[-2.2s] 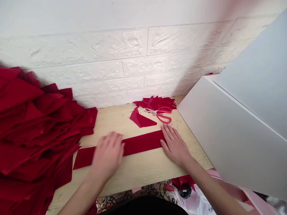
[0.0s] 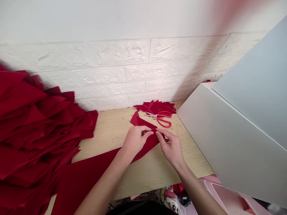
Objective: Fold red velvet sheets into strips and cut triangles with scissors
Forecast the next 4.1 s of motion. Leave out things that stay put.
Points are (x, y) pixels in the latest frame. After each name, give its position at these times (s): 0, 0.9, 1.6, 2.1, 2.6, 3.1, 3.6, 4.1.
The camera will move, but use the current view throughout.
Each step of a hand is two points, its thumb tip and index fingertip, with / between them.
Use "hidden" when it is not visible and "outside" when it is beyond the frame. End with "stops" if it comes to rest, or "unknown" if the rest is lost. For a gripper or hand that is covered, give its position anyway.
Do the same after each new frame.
long red velvet strip: (108, 159) (134, 141) (116, 140) (117, 141) (103, 148) (101, 149) (100, 151) (101, 152)
left hand: (153, 132)/(154, 131) (133, 141)/(122, 146) (106, 139)/(101, 144) (108, 131)/(111, 128) (144, 122)/(141, 127) (144, 121)/(144, 121) (143, 120)/(142, 126) (143, 121)/(142, 125)
right hand: (156, 131)/(152, 130) (170, 124)/(165, 124) (146, 122)/(146, 125) (148, 121)/(146, 125) (149, 120)/(146, 124) (149, 120)/(146, 123) (158, 116)/(155, 114) (167, 123)/(168, 122)

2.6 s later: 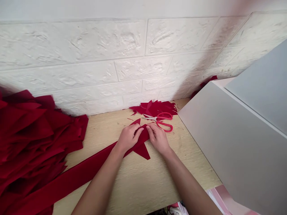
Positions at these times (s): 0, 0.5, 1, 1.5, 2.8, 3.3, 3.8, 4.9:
long red velvet strip: (92, 167) (89, 168) (89, 169) (90, 169) (85, 169) (86, 168) (81, 173) (69, 172)
red-handled scissors: (158, 120) (158, 120) (157, 120) (163, 120) (160, 118) (160, 116) (159, 116) (139, 140)
left hand: (142, 128)/(139, 135) (141, 128)/(141, 127) (141, 126)/(139, 133) (141, 127)/(139, 131) (139, 131)/(135, 131) (136, 126)/(135, 132) (135, 125)/(131, 133) (122, 113)/(118, 123)
right hand: (147, 126)/(144, 130) (147, 126)/(144, 129) (158, 121)/(154, 118) (168, 128)/(169, 126) (143, 124)/(153, 125) (143, 122)/(153, 124) (147, 122)/(152, 124) (128, 144)/(135, 151)

